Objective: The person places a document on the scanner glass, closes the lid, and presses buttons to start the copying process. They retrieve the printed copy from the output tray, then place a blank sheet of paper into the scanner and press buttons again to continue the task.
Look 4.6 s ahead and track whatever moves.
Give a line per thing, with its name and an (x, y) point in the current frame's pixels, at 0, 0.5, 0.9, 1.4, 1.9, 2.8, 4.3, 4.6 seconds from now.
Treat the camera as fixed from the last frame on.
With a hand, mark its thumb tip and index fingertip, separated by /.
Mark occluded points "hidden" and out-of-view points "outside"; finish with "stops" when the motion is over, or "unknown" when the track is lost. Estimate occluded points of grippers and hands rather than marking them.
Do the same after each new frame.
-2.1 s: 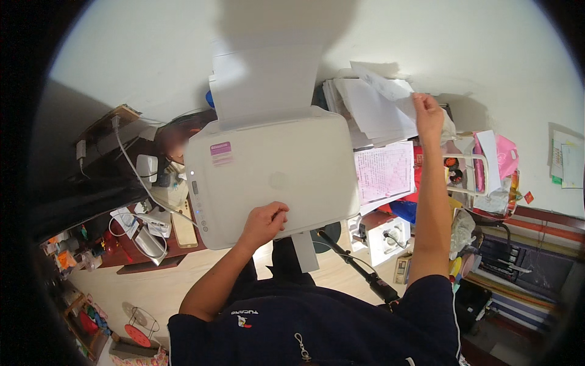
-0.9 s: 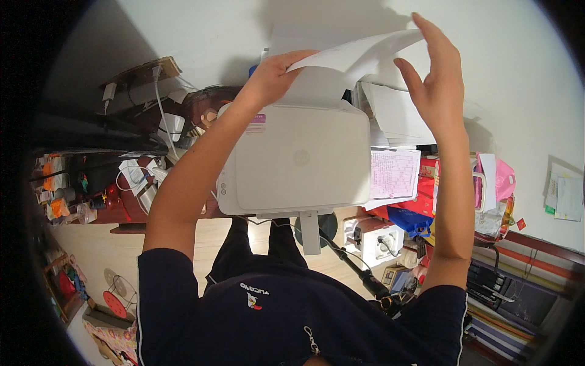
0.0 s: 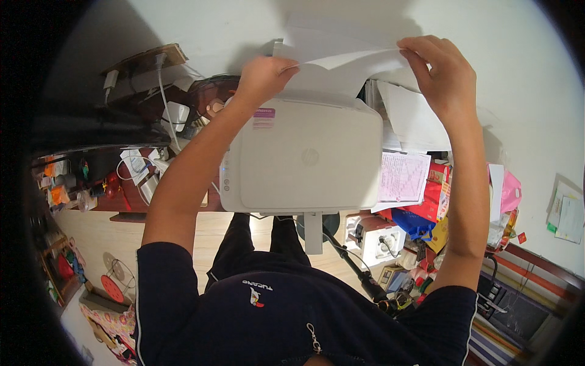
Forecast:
blank white paper sheets: (349, 62) (361, 77) (327, 56) (333, 67) (323, 66) (322, 65) (325, 59) (325, 59)
left hand: (294, 70)/(295, 67) (283, 57)/(281, 58) outside (403, 38)/(395, 34) (321, 34)/(319, 29) (310, 27)/(313, 23) (252, 83)/(253, 70) (207, 195)/(208, 188)
right hand: (409, 51)/(406, 46) (451, 71)/(448, 66) (383, 94)/(382, 93) (370, 86)/(371, 86) (352, 93)/(354, 97) (379, 84)/(378, 81) (372, 74)/(377, 74) (370, 121)/(369, 119)

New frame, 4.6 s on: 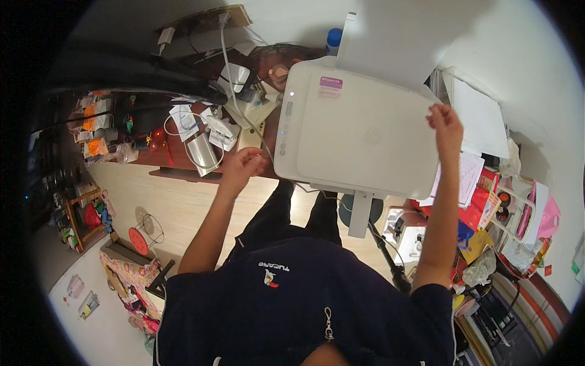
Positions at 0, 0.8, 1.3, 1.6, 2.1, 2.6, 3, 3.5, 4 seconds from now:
left hand: (259, 157)/(260, 152) (289, 146)/(287, 133) (283, 157)/(285, 150) (275, 195)/(276, 195) (274, 189)/(275, 189) (268, 196)/(269, 193) (257, 215)/(261, 209) (249, 238)/(249, 232) (256, 236)/(255, 229)
right hand: (435, 108)/(434, 107) (369, 203)/(369, 199) (347, 202)/(349, 197) (312, 219)/(316, 214) (299, 218)/(303, 213) (296, 220)/(302, 214) (298, 238)/(303, 233) (308, 281)/(309, 278) (302, 287)/(304, 284)

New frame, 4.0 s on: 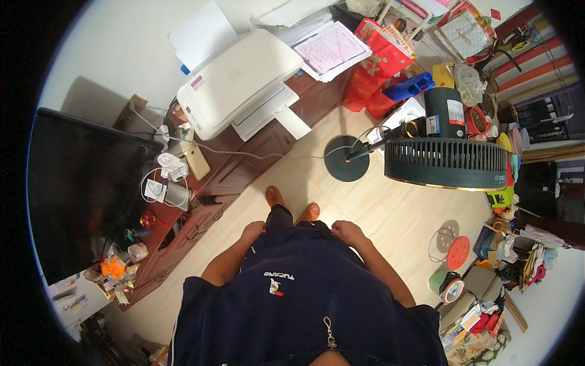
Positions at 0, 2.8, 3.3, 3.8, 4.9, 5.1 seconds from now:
right hand: (333, 231)/(334, 230) (320, 228)/(323, 223) (325, 228)/(328, 226) (330, 225)/(333, 225) (313, 205)/(318, 208) (312, 207)/(317, 210)

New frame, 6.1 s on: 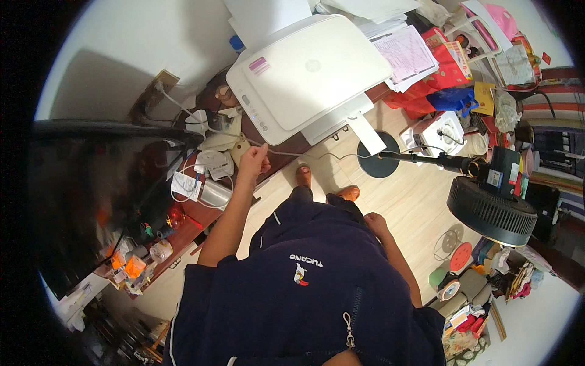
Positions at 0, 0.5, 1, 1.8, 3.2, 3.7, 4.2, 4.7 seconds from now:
left hand: (267, 145)/(266, 154) (267, 140)/(268, 147) (262, 141)/(272, 157) (292, 129)/(287, 123) (301, 127)/(299, 126) (323, 142)/(309, 116) (329, 141)/(313, 125) (328, 138)/(320, 138)
right hand: (365, 217)/(365, 219) (361, 217)/(362, 220) (348, 213)/(348, 216) (347, 228)/(344, 231) (348, 228)/(346, 229) (349, 227)/(347, 228) (350, 224)/(348, 226) (340, 181)/(335, 183)

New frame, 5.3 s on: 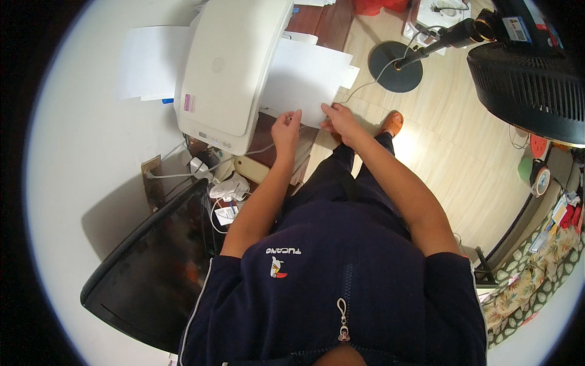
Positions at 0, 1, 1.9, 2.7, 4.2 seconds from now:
white printer paper sheet: (303, 82) (339, 102) (240, 107) (254, 72) (214, 106)
white printer paper sheet: hidden hidden (217, 130) (196, 120) (188, 78)
left hand: (298, 112)/(296, 115) (263, 110)/(284, 102) (232, 124)/(234, 112) (197, 132)/(199, 124) (223, 109)/(225, 102)
right hand: (323, 103)/(320, 110) (402, 148)/(403, 157) (342, 122)/(342, 121) (320, 82)/(321, 81) (293, 109)/(295, 100)

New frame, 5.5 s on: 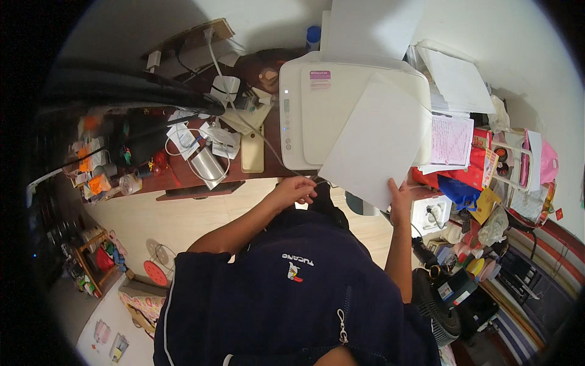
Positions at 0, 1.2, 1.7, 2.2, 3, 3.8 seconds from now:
white printer paper sheet: (375, 142) (365, 152) (368, 151) (369, 145) (374, 155) (388, 158)
left hand: (313, 187)/(316, 185) (321, 184)/(325, 189) (320, 177)/(329, 185) (320, 173)/(332, 183) (277, 154)/(276, 147) (291, 146)/(284, 138)
right hand: (391, 180)/(391, 174) (394, 181)/(399, 175) (396, 175)/(408, 166) (398, 171)/(412, 156) (403, 177)/(399, 174) (407, 184)/(405, 178)

